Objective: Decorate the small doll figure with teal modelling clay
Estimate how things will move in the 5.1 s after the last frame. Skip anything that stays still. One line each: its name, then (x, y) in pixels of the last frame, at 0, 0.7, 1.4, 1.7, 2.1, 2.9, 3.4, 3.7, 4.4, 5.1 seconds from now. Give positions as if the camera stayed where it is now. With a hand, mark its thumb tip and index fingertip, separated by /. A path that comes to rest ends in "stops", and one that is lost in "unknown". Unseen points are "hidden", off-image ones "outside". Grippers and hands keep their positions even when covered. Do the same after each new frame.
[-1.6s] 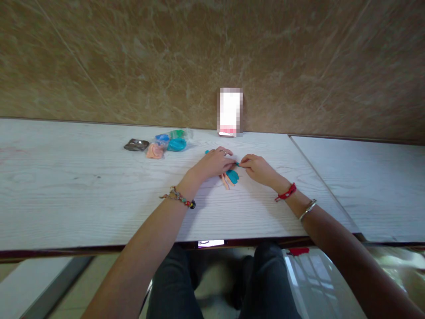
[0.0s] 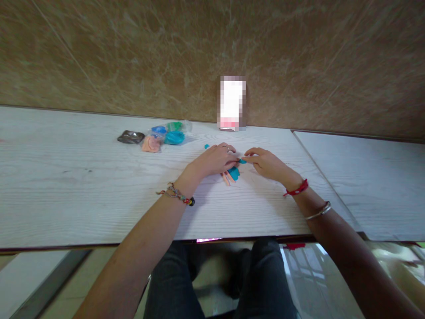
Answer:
left hand: (236, 163)/(237, 164) (235, 161)/(238, 160) (230, 158)/(232, 156) (232, 159)/(235, 157) (235, 163)/(237, 163) (228, 154)/(227, 155) (223, 149)/(226, 150) (230, 154)/(232, 155) (229, 154)/(230, 155) (232, 152)/(232, 154)
right hand: (254, 161)/(239, 160) (253, 161)/(239, 163) (253, 161)/(235, 158) (254, 161)/(238, 161) (256, 161)/(242, 163) (251, 159)/(238, 157) (248, 159)/(233, 156) (247, 160)/(240, 159) (244, 159)/(240, 161) (243, 159)/(241, 160)

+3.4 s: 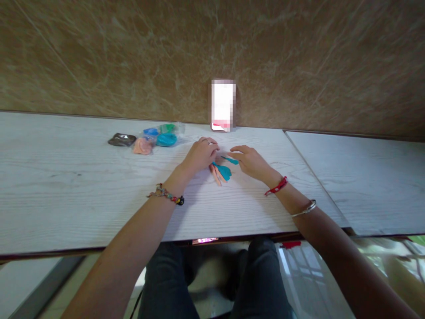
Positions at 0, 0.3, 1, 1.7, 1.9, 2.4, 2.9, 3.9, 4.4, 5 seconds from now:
tapered strip of teal clay: (232, 160) (232, 161) (231, 160) (231, 160) (233, 159) (238, 153) (238, 165) (232, 158) (239, 153) (237, 152)
small lump of teal clay: (199, 147) (199, 147) (199, 147) (199, 147) (199, 147) hidden hidden hidden hidden (226, 148)
left hand: (215, 150)/(219, 150) (223, 155)/(225, 156) (222, 155)/(223, 155) (224, 153)/(225, 155) (225, 152)/(227, 153) (222, 150)/(222, 150) (213, 143)/(214, 147) (202, 140)/(204, 142) (201, 148)/(202, 149) (223, 148)/(227, 147)
right hand: (240, 159)/(225, 156) (240, 160)/(233, 159) (236, 160)/(233, 162) (236, 160)/(233, 161) (236, 159)/(232, 156) (238, 159)/(233, 153) (245, 166)/(230, 162) (234, 160)/(226, 160) (239, 154)/(232, 154) (236, 148)/(233, 152)

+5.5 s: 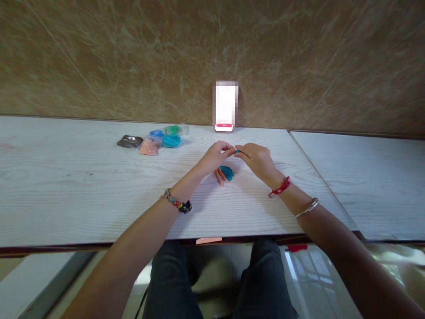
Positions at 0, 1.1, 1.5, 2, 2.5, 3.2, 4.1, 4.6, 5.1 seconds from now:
tapered strip of teal clay: (238, 151) hidden hidden hidden (235, 161) (236, 160) (239, 161) (240, 161) (237, 159)
left hand: (236, 150)/(233, 154) (202, 141)/(204, 143) (204, 148)/(207, 149) (207, 148)/(209, 150) (210, 149)/(212, 139) (208, 149)/(209, 139) stops
right hand: (234, 153)/(231, 152) (254, 136)/(251, 136) (234, 160)/(236, 160) (233, 160)/(232, 162) (235, 162)/(232, 160) (238, 162)/(233, 161) (235, 160)/(230, 162) (240, 161)/(235, 162) (237, 160)/(233, 158)

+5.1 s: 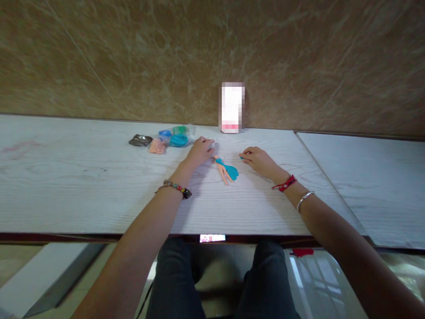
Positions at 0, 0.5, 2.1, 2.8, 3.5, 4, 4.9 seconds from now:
right hand: (242, 159)/(237, 158) (243, 165)/(236, 157) (241, 158)/(237, 159) (250, 166)/(235, 161) (250, 165)/(240, 164) (248, 164)/(241, 163) (255, 170)/(244, 165)

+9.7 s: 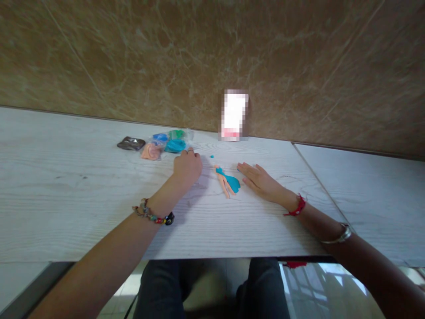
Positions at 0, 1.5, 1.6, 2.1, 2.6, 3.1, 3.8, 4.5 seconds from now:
tapered strip of teal clay: hidden (243, 172) (244, 172) (246, 172) (248, 171) (256, 166) (253, 178) (252, 179)
left hand: (199, 160)/(195, 160) (199, 161)/(194, 159) (200, 161)/(194, 159) (200, 160)/(194, 159) (199, 160)/(194, 159) (200, 160)/(195, 159) (241, 181)/(244, 175) (246, 182)/(249, 180)
right hand: (243, 180)/(234, 169) (247, 175)/(236, 171) (248, 174)/(236, 170) (252, 166)/(242, 166) (244, 173)/(240, 173) (252, 167)/(252, 165) (260, 179)/(250, 175) (260, 189)/(252, 178)

